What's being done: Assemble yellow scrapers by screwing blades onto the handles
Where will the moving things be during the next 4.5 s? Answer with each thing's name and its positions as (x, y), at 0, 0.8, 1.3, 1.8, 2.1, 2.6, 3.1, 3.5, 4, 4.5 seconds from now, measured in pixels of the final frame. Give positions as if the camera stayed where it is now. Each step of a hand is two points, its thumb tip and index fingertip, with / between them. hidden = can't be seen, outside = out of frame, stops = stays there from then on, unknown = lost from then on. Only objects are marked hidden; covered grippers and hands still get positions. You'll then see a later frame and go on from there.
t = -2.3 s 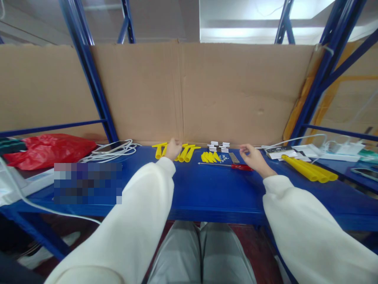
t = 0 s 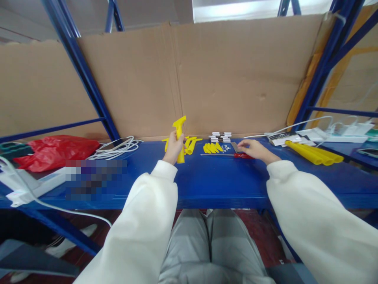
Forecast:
yellow scraper handle: (180, 138) (187, 154) (187, 154) (190, 153) (194, 152) stops
metal scraper blade: (235, 147) (235, 147) (235, 147) (234, 140) (213, 142) (209, 147) stops
left hand: (183, 135)/(181, 131) (193, 149)/(190, 142) (195, 149)/(193, 142) (197, 153)/(197, 146) (197, 155)/(199, 149) stops
right hand: (238, 148)/(236, 148) (239, 149)/(240, 151) (235, 150)/(237, 146) (229, 138)/(233, 143) (214, 144)/(217, 146) (209, 150)/(214, 151) (208, 154)/(216, 156) (209, 153)/(215, 154) stops

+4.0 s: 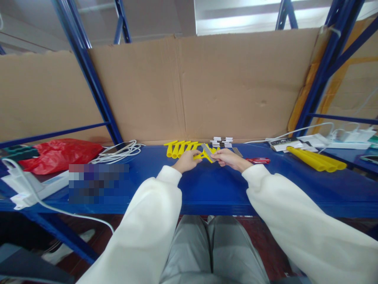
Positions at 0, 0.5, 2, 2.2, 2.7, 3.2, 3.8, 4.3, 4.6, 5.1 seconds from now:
yellow blade clamp plate: (221, 152) (221, 152) (221, 152) (220, 152) (221, 143) (224, 142) (223, 152) (212, 152) (208, 154) (208, 157)
left hand: (201, 159)/(202, 153) (201, 160)/(202, 154) (201, 161)/(208, 156) (201, 161)/(208, 156) (202, 162)/(208, 157) (202, 162)/(209, 157) (202, 162)/(209, 157) (202, 163)/(206, 151) stops
right hand: (208, 157)/(213, 158) (210, 159)/(215, 158) (221, 152)/(221, 149) (222, 152)/(221, 151) (223, 144)/(224, 143) (225, 138)/(225, 139) (220, 152)/(220, 149) (210, 150)/(211, 146) (208, 153)/(209, 149) (205, 154)/(207, 151)

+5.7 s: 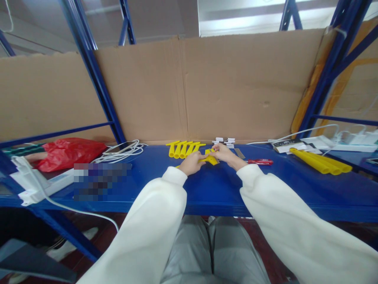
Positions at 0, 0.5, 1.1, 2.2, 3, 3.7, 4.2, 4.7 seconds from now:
yellow scraper handle: (197, 162) (197, 162) (198, 164) (197, 164) (197, 164) (195, 162) (192, 161) (189, 161)
metal scraper blade: hidden hidden (218, 164) (219, 166) (219, 166) (215, 158) (212, 153) (211, 151)
left hand: (204, 163)/(210, 157) (204, 163)/(209, 159) (206, 166)/(210, 161) (206, 166)/(211, 163) (207, 166)/(212, 162) (204, 162)/(209, 152) (202, 159)/(207, 150) (199, 156)/(205, 149)
right hand: (209, 153)/(211, 148) (231, 154)/(230, 154) (228, 156)/(225, 158) (211, 154)/(213, 157) (212, 153)/(209, 149) (206, 160)/(208, 159) (204, 159)/(208, 158) (210, 149)/(211, 153)

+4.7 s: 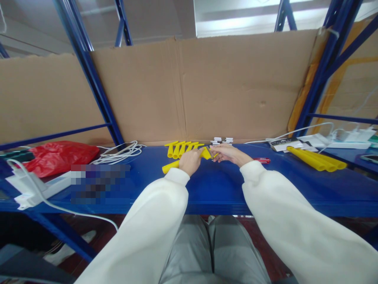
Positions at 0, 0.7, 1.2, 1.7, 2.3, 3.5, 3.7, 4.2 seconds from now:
yellow scraper handle: (188, 161) (186, 151) (192, 155) (195, 168) (196, 170) (197, 170) (197, 170) (194, 166)
metal scraper blade: (209, 151) (197, 137) (187, 128) hidden hidden hidden hidden hidden
yellow blade clamp plate: (206, 154) (195, 141) (188, 133) (197, 150) (202, 153) (202, 150) (202, 149) (195, 147)
left hand: (198, 156)/(203, 149) (198, 143)/(197, 145) (199, 132)/(193, 140) (205, 153)/(202, 152) (207, 157)/(207, 156) (209, 155)/(208, 154) (210, 154)/(208, 154) (201, 150)/(197, 149)
right hand: (208, 149)/(210, 153) (235, 153)/(229, 153) (235, 153)/(232, 152) (232, 152)/(230, 151) (209, 156)/(211, 155) (207, 153)/(211, 154) (207, 152)/(211, 153) (219, 150)/(219, 151)

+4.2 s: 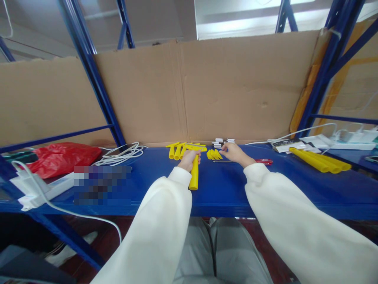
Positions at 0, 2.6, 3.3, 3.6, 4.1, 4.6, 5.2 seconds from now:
red-handled screwdriver: (256, 162) (242, 159) (239, 157) (239, 159) (238, 158) (238, 159) (237, 161)
left hand: (202, 151)/(199, 150) (201, 158)/(204, 156) (199, 161)/(201, 161) stops
right hand: (220, 151)/(221, 152) (236, 163)/(242, 160) (236, 157)/(236, 159) (236, 162)/(236, 157) (236, 160)/(236, 160) (233, 160)/(238, 163) (234, 163)/(236, 161)

